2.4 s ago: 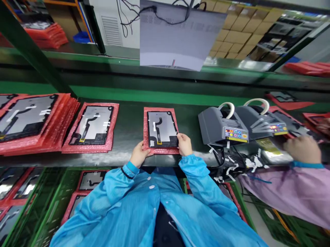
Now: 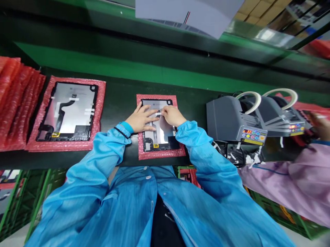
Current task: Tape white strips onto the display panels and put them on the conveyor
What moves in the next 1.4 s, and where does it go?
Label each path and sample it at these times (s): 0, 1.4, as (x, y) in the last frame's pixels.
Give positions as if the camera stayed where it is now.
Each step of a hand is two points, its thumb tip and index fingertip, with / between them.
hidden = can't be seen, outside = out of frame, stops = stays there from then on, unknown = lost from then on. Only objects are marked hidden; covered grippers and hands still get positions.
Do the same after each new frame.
white tape strip: (239, 145) (256, 152)
left hand: (155, 130)/(159, 119) (178, 136)/(179, 128)
right hand: (162, 112)/(161, 115) (257, 151)/(246, 152)

